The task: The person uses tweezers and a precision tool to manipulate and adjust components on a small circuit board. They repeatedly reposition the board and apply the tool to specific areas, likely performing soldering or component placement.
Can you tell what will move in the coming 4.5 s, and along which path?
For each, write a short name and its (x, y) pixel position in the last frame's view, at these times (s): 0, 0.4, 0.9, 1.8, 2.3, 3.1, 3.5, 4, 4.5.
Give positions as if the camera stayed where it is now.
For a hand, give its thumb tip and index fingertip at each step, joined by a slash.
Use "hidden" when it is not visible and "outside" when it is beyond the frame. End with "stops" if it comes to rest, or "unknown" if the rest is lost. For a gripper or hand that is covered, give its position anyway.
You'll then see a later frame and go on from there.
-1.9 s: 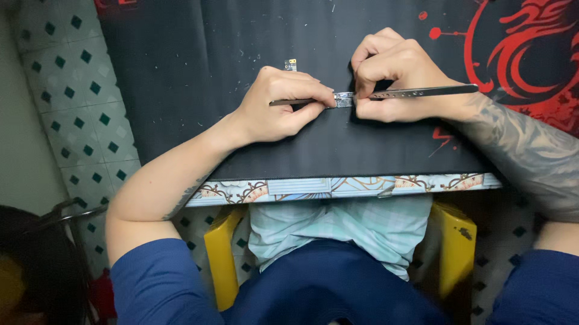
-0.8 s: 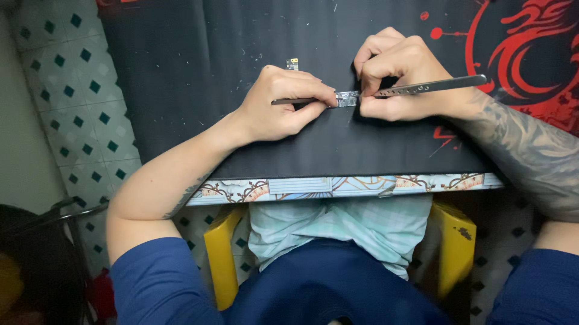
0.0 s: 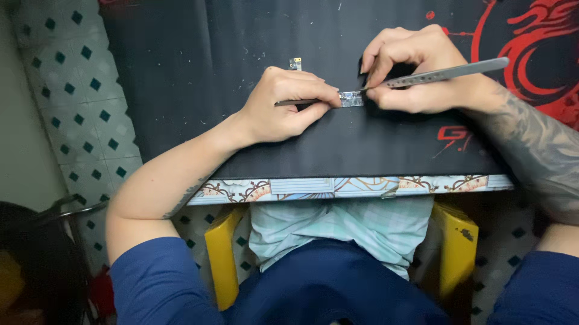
small circuit board: (346, 99) (348, 99) (346, 100) (345, 100) (346, 100) (345, 100) (349, 98) (351, 110) (344, 111)
silver metal tweezers: (434, 77) (437, 80) (425, 88) (421, 91) (426, 89) (420, 91) (407, 92) (395, 87) (385, 94)
thin black precision tool: (303, 101) (303, 99) (301, 99) (302, 98) (303, 99) (302, 99) (303, 101) (313, 133) (299, 94)
left hand: (329, 99)/(338, 104) (329, 97)/(339, 102) (331, 98)/(338, 103) (326, 97)/(336, 105) (328, 99)/(337, 105) (328, 98)/(337, 106) (331, 99)/(339, 104) (338, 129)/(350, 135) (332, 94)/(337, 98)
right hand: (369, 91)/(377, 90) (371, 93)/(387, 96) (362, 105)/(378, 103) (360, 103)/(373, 106) (364, 101)/(377, 104) (362, 104)/(374, 105) (357, 107)/(362, 91) (350, 87)/(354, 78) (351, 114)/(340, 78)

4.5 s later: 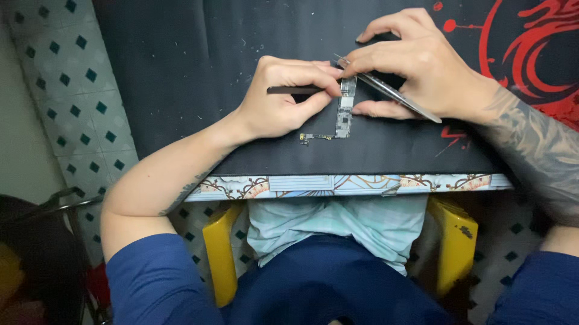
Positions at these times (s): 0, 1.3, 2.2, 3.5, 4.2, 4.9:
silver metal tweezers: (389, 90) (432, 74) stops
right hand: (352, 111)/(342, 73) (370, 88)/(383, 88) (371, 87)/(382, 88) (372, 86)/(381, 87) (372, 88)/(378, 88) (373, 87)/(383, 86)

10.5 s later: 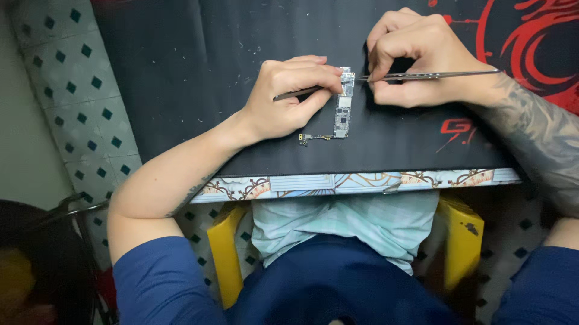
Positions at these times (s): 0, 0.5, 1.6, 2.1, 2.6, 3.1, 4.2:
silver metal tweezers: (428, 76) (426, 76) (427, 75) (426, 75) (428, 70) (426, 74) (416, 63)
right hand: (370, 87)/(381, 85) (367, 87)/(381, 85) (368, 86)/(379, 84) (369, 86)/(380, 86) (370, 81)/(384, 83) (368, 86)/(381, 84) (360, 59)/(355, 55)

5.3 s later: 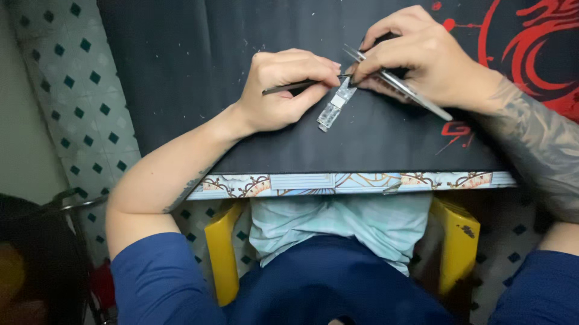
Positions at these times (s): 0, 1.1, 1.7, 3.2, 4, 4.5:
small circuit board: (338, 101) (363, 110) stops
silver metal tweezers: (398, 84) (405, 85) (427, 72) (439, 80) (430, 84) (433, 81)
thin black precision tool: (297, 85) (310, 118) (306, 97) stops
left hand: (331, 77)/(334, 83) (344, 115)/(354, 117) (335, 90)/(345, 96) stops
right hand: (358, 80)/(356, 78) (358, 73)/(358, 82) (379, 49)/(359, 44) (367, 85)/(385, 81) (369, 100)/(384, 96) (371, 96)/(384, 95)

